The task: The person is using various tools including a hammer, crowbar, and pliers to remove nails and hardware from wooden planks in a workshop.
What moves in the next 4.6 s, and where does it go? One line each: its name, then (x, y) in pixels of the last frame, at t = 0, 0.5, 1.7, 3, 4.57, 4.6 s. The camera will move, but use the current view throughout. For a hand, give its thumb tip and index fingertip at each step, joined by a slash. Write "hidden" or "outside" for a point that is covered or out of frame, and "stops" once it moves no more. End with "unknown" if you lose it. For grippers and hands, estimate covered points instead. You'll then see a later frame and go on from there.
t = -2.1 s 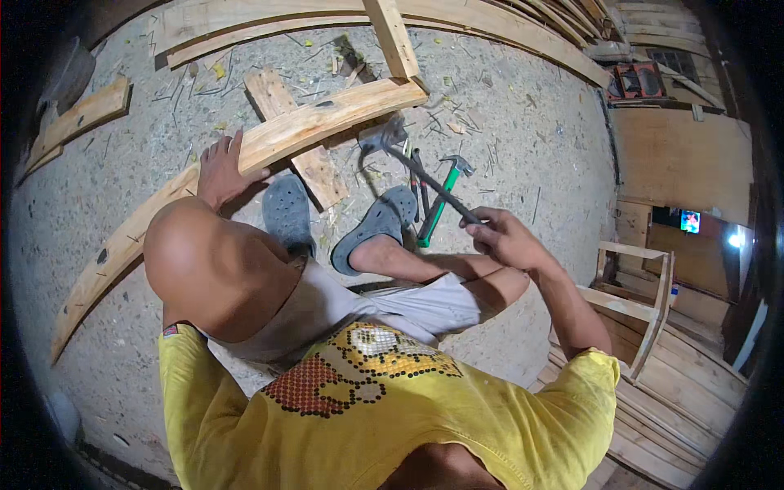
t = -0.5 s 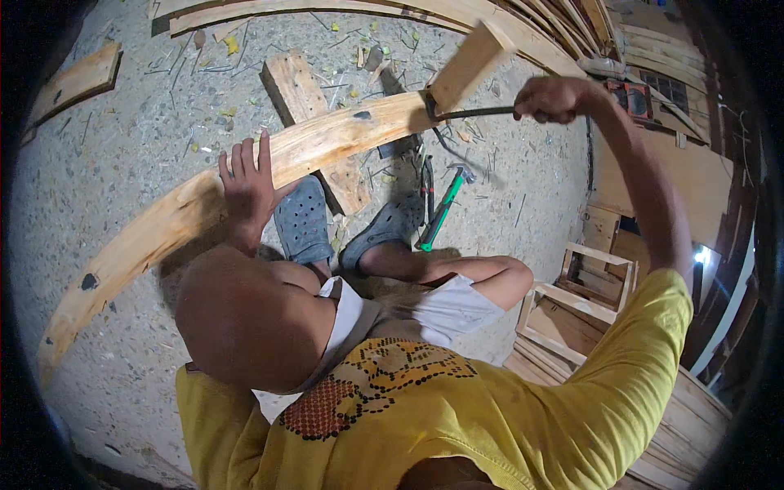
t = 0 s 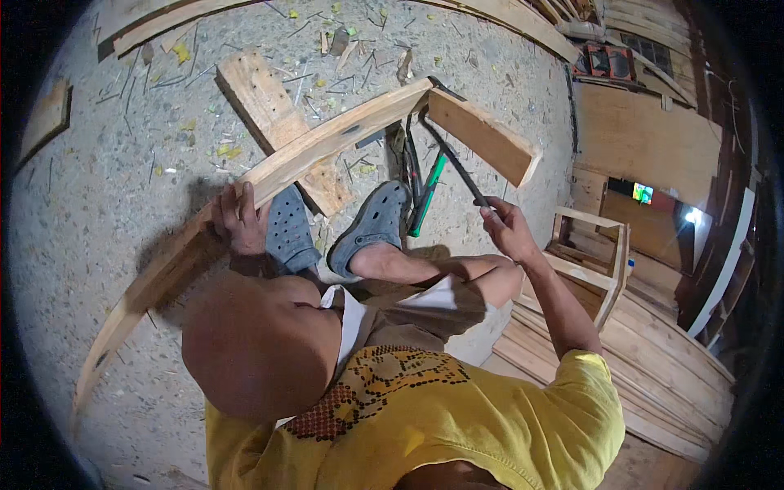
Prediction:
long wooden plank: (239, 196) (232, 192) (223, 177) (224, 173) (228, 180) (230, 179)
short wooden block: (483, 136) (484, 133) (457, 46) (448, 53) (474, 55) (474, 55)
black steel crowbar: (457, 164) (452, 158) (467, 113) (469, 103) (524, 26) (539, 35)
left hand: (269, 201)/(249, 183) (265, 197)/(241, 182) (253, 149)/(215, 152) (246, 138)/(212, 150) (241, 137)/(216, 153) (241, 134)/(215, 150)
right hand: (482, 209)/(477, 212) (479, 204)/(476, 202) (502, 125)/(505, 129) (501, 113)/(508, 113) (516, 82)/(515, 81) (522, 84)/(517, 82)

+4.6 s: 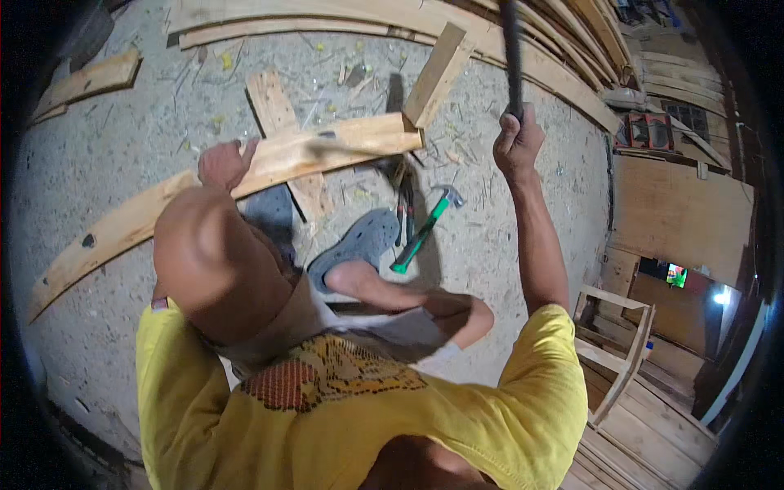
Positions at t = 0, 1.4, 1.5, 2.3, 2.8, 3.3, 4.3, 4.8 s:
long wooden plank: (239, 169) (235, 167) (242, 167) (241, 164) (243, 166) (245, 166) (257, 164) (257, 163)
black steel crowbar: (512, 55) (419, 168) (473, 114) (474, 193) (438, 217) (478, 183) (460, 233) (460, 233)
green-handled claw hammer: (425, 228) (425, 228) (425, 228) (425, 228) (425, 228) (425, 228) (433, 231) (491, 129)
left hand: (254, 133)/(234, 144) (266, 135)/(246, 147) (272, 136)/(253, 147) (268, 132)/(250, 141) (269, 134)/(252, 143) (270, 135)/(252, 144) (281, 189)/(276, 133) (278, 190)/(269, 135)
right hand: (496, 104)/(498, 108) (489, 174)/(500, 169) (521, 154)/(531, 153) (496, 195)/(509, 182) (495, 191)/(503, 174) (510, 186)/(528, 179) (416, 236)/(420, 241) (497, 165)/(505, 166)

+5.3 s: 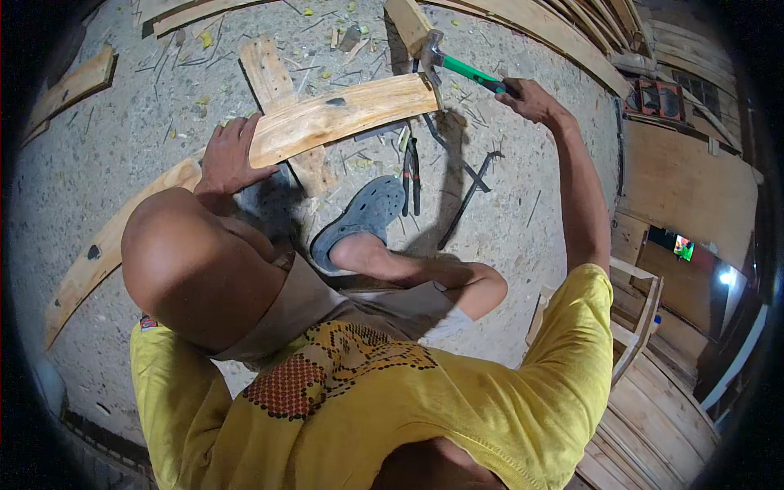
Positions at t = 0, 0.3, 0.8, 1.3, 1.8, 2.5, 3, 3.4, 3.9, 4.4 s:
green-handled claw hammer: (468, 72) (466, 80) (458, 84) (448, 91) (455, 102) (467, 139) (515, 118) (471, 126) (471, 154) (516, 161)
left hand: (269, 169)/(257, 111) (273, 168)/(264, 109) (273, 166)/(262, 105) (269, 165)/(259, 107) (282, 167)/(273, 109) (274, 166)/(266, 107) (276, 163)/(268, 108) (279, 167)/(274, 111) (281, 160)/(272, 103) (276, 173)/(269, 117)
right hand: (496, 96)/(509, 96) (493, 106)/(502, 98) (459, 122)/(475, 120) (434, 143)/(451, 114) (436, 131)/(445, 132) (432, 149)/(441, 145) (471, 134)/(473, 138) (455, 138)/(453, 148) (453, 156)/(449, 163) (485, 175)/(496, 180)

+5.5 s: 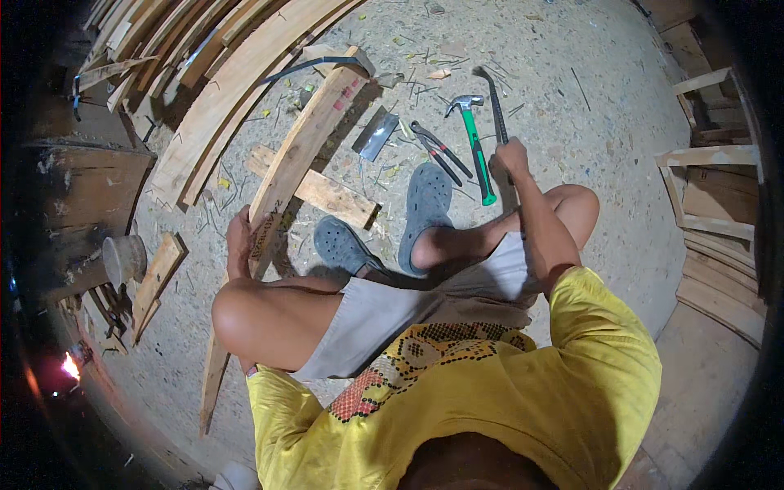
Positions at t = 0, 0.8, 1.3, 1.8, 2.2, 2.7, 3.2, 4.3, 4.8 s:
long wooden plank: (271, 206) (263, 215) (260, 215) (257, 221) (259, 219) (261, 215) stops
black steel crowbar: (497, 113) (384, 104) (392, 106) (383, 103) (381, 119) (410, 106) (409, 103) (324, 142) (440, 151)
right hand: (499, 145)/(508, 146) (401, 146)/(400, 139) (411, 150)/(410, 144) (389, 148)/(389, 142) (397, 152)/(399, 149) (439, 110)/(432, 121) (440, 106)/(431, 116) (308, 181)/(308, 183) (444, 166)/(438, 176)

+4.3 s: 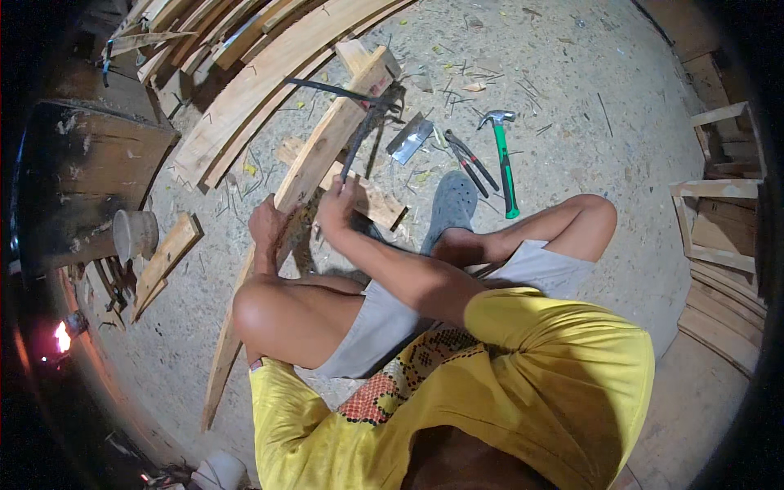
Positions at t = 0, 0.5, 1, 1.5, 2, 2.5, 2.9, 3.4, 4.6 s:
long wooden plank: (289, 200) (287, 204) (323, 215) (348, 241) (273, 334) (273, 334) (273, 334) (291, 304) (338, 224)
short wooden block: (358, 59) (358, 59) (358, 59) (349, 60) (180, 98) (269, 295) (83, 403) (122, 392) hidden
black steel crowbar: (359, 141) (453, 168) (494, 132) (499, 131) stops
green-handled claw hammer: (503, 159) (503, 159) (503, 159) (503, 159) (503, 159) (503, 159) (503, 159) (486, 158) (501, 160)
left hand: (298, 205)/(275, 202) (295, 209)/(271, 207) (321, 239)/(311, 212) (341, 259)/(336, 234) (326, 240)/(297, 218) (250, 309)/(258, 300) (91, 334)/(95, 313) (332, 252)/(301, 235) (358, 260)/(328, 223)
right hand: (339, 177)/(338, 179) (472, 176)/(466, 185) (521, 126)/(524, 123) (394, 82)/(395, 60) (260, 64)/(207, 36) (289, 238)/(237, 230) (371, 121)/(342, 88) (475, 151)/(464, 125) (495, 174)/(508, 165)

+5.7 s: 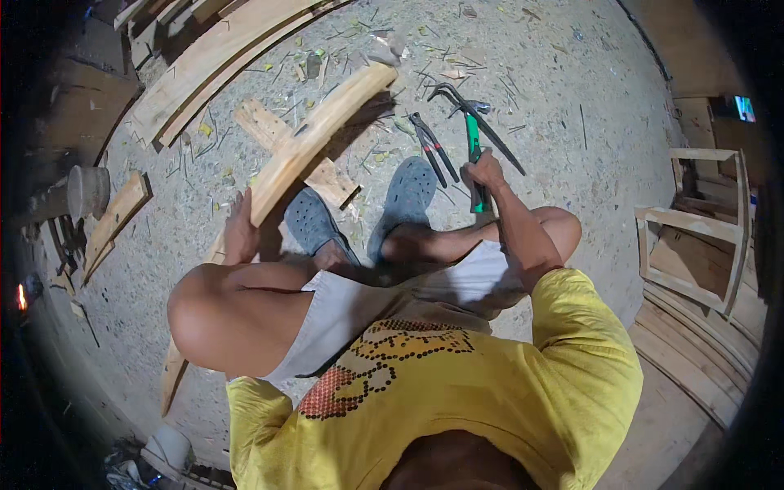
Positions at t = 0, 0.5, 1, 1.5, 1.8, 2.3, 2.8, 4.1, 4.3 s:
long wooden plank: (263, 196) (237, 223) (239, 219) (237, 248) (238, 249) (251, 240) (257, 235) (263, 232) (267, 227)
green-handled claw hammer: (474, 149) (478, 139) (467, 129) (471, 138) stops
red and black pliers: (432, 147) (432, 147) (432, 147) (429, 139) (426, 131) (394, 145) (385, 137) stops
left hand: (257, 222)/(244, 191) (206, 225)/(197, 207) (261, 239)/(229, 202) (250, 252)/(253, 225) (240, 251)/(242, 239) (264, 239)/(241, 238) (267, 241)/(243, 242) (285, 224)/(253, 230) (287, 222)/(262, 229)
right hand: (465, 166)/(482, 153) (481, 164)/(480, 162) (470, 152)/(481, 140) (438, 169)/(441, 146) (432, 153)/(432, 134) (424, 153)/(397, 139) (405, 152)/(380, 132) (410, 153)/(387, 131) (431, 141)/(393, 127)

